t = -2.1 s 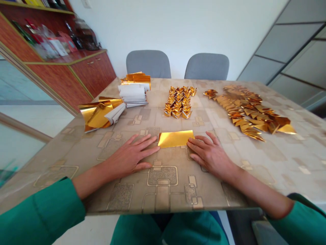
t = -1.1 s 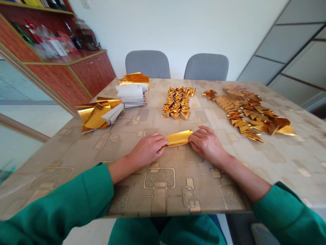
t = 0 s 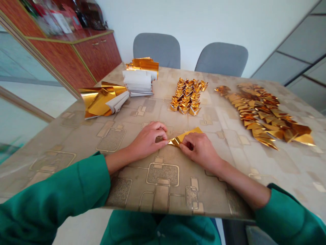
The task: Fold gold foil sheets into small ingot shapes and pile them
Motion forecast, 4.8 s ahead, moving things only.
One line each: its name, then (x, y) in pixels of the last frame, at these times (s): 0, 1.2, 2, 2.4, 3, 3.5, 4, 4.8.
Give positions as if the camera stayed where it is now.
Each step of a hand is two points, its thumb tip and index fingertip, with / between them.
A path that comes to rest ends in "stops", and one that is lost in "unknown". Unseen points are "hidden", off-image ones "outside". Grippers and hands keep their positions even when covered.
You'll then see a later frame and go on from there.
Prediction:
left hand: (168, 141)/(165, 142) (171, 154)/(179, 149) (157, 144)/(165, 138) (174, 151)/(180, 145) (176, 154)/(180, 147) (173, 150)/(177, 142) (171, 144)/(177, 142) (175, 145)/(179, 144)
right hand: (182, 144)/(186, 149) (184, 150)/(182, 149) (189, 158)/(183, 152) (188, 159)/(183, 153) (191, 156)/(184, 148) (197, 142)/(191, 142) (187, 159)/(177, 155) (191, 161)/(180, 154)

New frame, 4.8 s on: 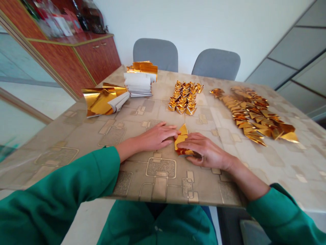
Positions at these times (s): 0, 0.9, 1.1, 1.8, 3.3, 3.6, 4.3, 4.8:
left hand: (172, 141)/(177, 141) (177, 149)/(184, 140) (176, 148)/(183, 141) (167, 163)/(175, 160) (167, 163)/(177, 159) (167, 165)/(176, 159) (181, 155)/(180, 153) (178, 147)/(174, 147)
right hand: (187, 156)/(177, 149) (180, 148)/(181, 148) (180, 146)/(182, 149) (178, 149)/(184, 152) (187, 148)/(188, 137) (188, 147)/(189, 136) (188, 147)/(188, 140) (186, 135)/(184, 140)

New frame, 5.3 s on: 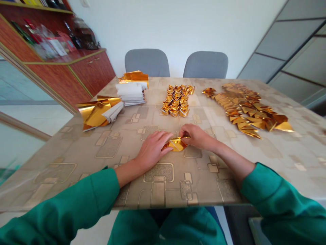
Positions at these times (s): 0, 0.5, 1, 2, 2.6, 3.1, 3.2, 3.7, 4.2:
left hand: (173, 147)/(174, 137) (165, 148)/(160, 144) (165, 145)/(167, 137) (171, 142)/(171, 145) (169, 159)/(173, 155) (167, 157)/(174, 154) (166, 157)/(176, 153) (164, 158)/(175, 154) (166, 163)/(173, 156)
right hand: (185, 139)/(182, 138) (172, 152)/(178, 147) (182, 142)/(183, 138) (184, 144)/(184, 147) (185, 148)/(183, 149) (178, 142)/(180, 143) (177, 142)/(180, 142) (176, 142)/(179, 141) (177, 141)/(178, 139)

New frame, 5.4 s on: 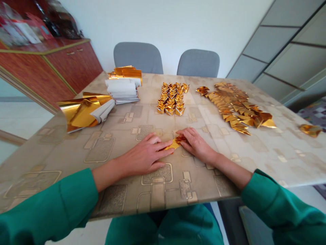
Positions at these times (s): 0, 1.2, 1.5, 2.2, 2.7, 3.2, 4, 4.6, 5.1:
gold foil sheet: (174, 144) (174, 144) (174, 144) (173, 146) (172, 145) (171, 144) (173, 125) (172, 130) (169, 133)
left hand: (165, 164)/(174, 151) (163, 173)/(174, 152) (162, 173)/(173, 152) (157, 177)/(171, 154) (170, 143)/(168, 142) (176, 143)/(173, 143) (173, 128)/(169, 128) (172, 131)/(169, 133) (169, 131)/(166, 133)
right hand: (181, 142)/(176, 135) (181, 138)/(175, 134) (183, 139)/(176, 134) (177, 142)/(177, 139) (177, 139)/(177, 139) (178, 138)/(179, 140) (174, 136)/(174, 132) (179, 131)/(181, 136) (179, 140)/(173, 131)

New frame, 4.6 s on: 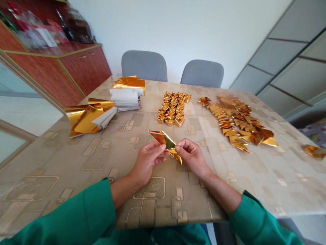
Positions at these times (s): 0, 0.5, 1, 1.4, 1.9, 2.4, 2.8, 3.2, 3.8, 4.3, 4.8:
gold foil sheet: (169, 144) (166, 147) (167, 150) (168, 151) (167, 149) (164, 148) (163, 149) stops
left hand: (168, 146)/(166, 147) (165, 146)/(162, 146) (168, 149)/(163, 150) (170, 152)/(165, 153) (171, 155)/(167, 156) (170, 154)/(167, 153) (171, 154)/(166, 151) (169, 152)/(164, 149) stops
right hand: (175, 147)/(177, 150) (175, 155)/(169, 146) (174, 162)/(168, 157) (179, 164)/(173, 159) (173, 152)/(176, 157) (172, 154)/(174, 153) (173, 152)/(177, 147) (175, 148)/(177, 149) (176, 147)/(179, 156) (173, 151)/(175, 159) (172, 154)/(178, 161)

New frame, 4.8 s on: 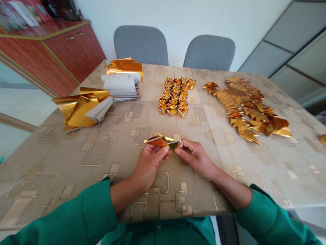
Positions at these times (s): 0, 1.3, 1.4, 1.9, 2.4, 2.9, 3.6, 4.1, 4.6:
gold foil sheet: (164, 142) (168, 137) (169, 138) (170, 141) (172, 146) (175, 149) (174, 145) stops
left hand: (172, 148)/(168, 146) (168, 145)/(170, 146) (168, 147)/(173, 148) (170, 144)/(163, 146) (168, 145)/(165, 143) (171, 149)/(166, 148) (175, 152)/(169, 153) (176, 155)/(172, 156) (177, 155)/(169, 155)
right hand: (175, 150)/(182, 157) (178, 148)/(182, 157) (182, 146)/(180, 156) (175, 147)/(182, 146) (178, 152)/(172, 144) (182, 161)/(176, 158) (176, 151)/(180, 151) (178, 150)/(181, 153) (179, 148)/(179, 154)

